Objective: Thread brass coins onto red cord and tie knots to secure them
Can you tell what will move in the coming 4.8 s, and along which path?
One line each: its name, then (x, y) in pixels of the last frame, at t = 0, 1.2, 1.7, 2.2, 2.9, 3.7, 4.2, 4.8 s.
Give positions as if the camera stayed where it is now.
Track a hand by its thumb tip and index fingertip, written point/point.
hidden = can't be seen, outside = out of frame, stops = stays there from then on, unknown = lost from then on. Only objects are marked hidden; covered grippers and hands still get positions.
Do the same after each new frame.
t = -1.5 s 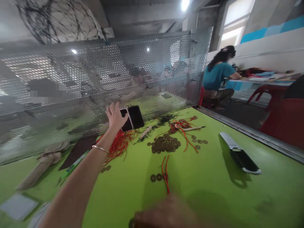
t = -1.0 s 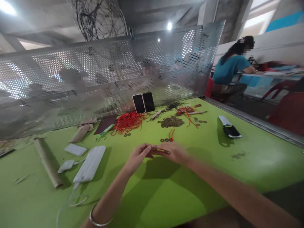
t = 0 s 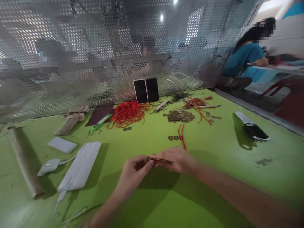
red cord strung with brass coins: (159, 160) (155, 157) (145, 142) (154, 153) (160, 162) stops
left hand: (155, 162)/(157, 165) (148, 160)/(146, 167) (132, 148)/(130, 155) (143, 159)/(142, 163) (158, 171)/(161, 170) (159, 173)/(161, 173) (158, 172)/(161, 173) (157, 170)/(160, 172)
right hand: (157, 166)/(149, 158) (161, 161)/(160, 159) (188, 118)/(187, 121) (192, 118)/(189, 122) (168, 139)/(167, 139) (170, 141)/(172, 142) (170, 141)/(171, 140) (172, 144)/(174, 143)

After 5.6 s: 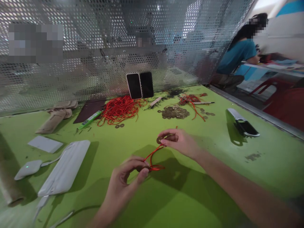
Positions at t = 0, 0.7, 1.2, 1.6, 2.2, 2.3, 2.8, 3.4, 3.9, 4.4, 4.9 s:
red cord strung with brass coins: (151, 161) (150, 160) (151, 162) (146, 159) (144, 159) (144, 160) (144, 158) (144, 158) (145, 160) (142, 157) (145, 153)
brass coin: (159, 141) (158, 140) (155, 148) (151, 156) (149, 157) (149, 158) (150, 155) (149, 156) (148, 159) (142, 156) (141, 156)
left hand: (147, 170)/(149, 171) (143, 167)/(146, 166) (147, 168)/(150, 166) (142, 162)/(143, 161) (143, 162)/(144, 162) (144, 163)/(144, 163) (143, 162)/(143, 162) (143, 162)/(144, 162) (143, 162)/(144, 162) (136, 159)/(137, 160) (137, 158)/(138, 158)
right hand: (161, 142)/(158, 137) (160, 144)/(156, 137) (157, 150)/(154, 144) (152, 158)/(152, 152) (151, 163)/(153, 154) (151, 161)/(154, 153) (150, 160)/(154, 153) (150, 161)/(153, 154) (149, 165)/(152, 157) (159, 147)/(159, 142) (193, 109)/(198, 107)

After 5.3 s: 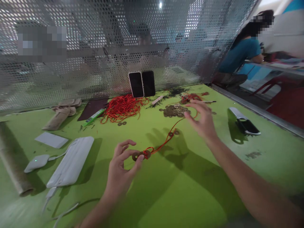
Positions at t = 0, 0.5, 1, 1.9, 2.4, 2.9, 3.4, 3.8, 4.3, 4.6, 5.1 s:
red cord strung with brass coins: (150, 151) (152, 159) (146, 152) (147, 152) (148, 151) (148, 151) (148, 152) (149, 152) (151, 153) (151, 153) (149, 149)
brass coin: (147, 154) (151, 163) (147, 154) (149, 154) (149, 149) (150, 153) (152, 155) (153, 158) (153, 159) hidden hidden
left hand: (141, 156)/(142, 155) (146, 163)/(148, 164) (141, 156)/(142, 155) (143, 156)/(144, 156) (141, 154)/(141, 153) (141, 154)/(141, 154) (142, 156)/(143, 155) (144, 158)/(145, 157) (146, 160)/(147, 159) (145, 158)/(146, 158) (138, 151)/(138, 151)
right hand: (184, 114)/(185, 107) (154, 149)/(153, 149) (150, 164)/(151, 158) (155, 156)/(150, 150) (152, 149)/(154, 150) (150, 153)/(152, 152) (152, 150)/(150, 149) (152, 152)/(152, 151) (153, 154)/(154, 151) (154, 147)/(153, 153) (163, 155)/(157, 152)

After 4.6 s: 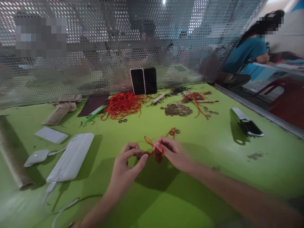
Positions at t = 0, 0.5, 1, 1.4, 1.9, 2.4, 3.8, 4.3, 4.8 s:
red cord strung with brass coins: (152, 151) (149, 147) (150, 149) (151, 151) (155, 156) (154, 158) (152, 148) (149, 153) (148, 151)
left hand: (146, 156)/(147, 156) (138, 149)/(138, 149) (142, 151)/(143, 151) (143, 153)/(143, 152) (147, 157)/(147, 157) (148, 157)/(149, 158) (140, 152)/(141, 151) (146, 157)/(147, 154) (144, 155)/(146, 152)
right hand: (155, 145)/(154, 151) (164, 153)/(158, 150) (160, 162)/(159, 155) (161, 170)/(160, 159) (156, 162)/(154, 156) (155, 164)/(153, 156) (160, 152)/(157, 136) (154, 159)/(146, 151) (155, 158)/(148, 151)

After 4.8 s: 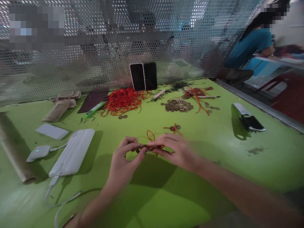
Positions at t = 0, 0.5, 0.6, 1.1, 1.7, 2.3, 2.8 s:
red cord strung with brass coins: (149, 146) (150, 147) (149, 146) (157, 151) (159, 151) (152, 149) (153, 149)
brass coin: (149, 148) (150, 149) (149, 148) (153, 154) (153, 154) (151, 149) (151, 148)
left hand: (145, 150)/(146, 147) (144, 150)/(145, 148) (143, 150)/(145, 147) (148, 155)/(149, 154) (148, 155)/(149, 154) (146, 151)/(147, 150) (146, 152)/(147, 151)
right hand: (155, 153)/(148, 146) (154, 156)/(145, 137) (154, 154)/(145, 140) (189, 107)/(185, 103) (192, 105)/(196, 96) (153, 156)/(149, 147) (159, 143)/(151, 141)

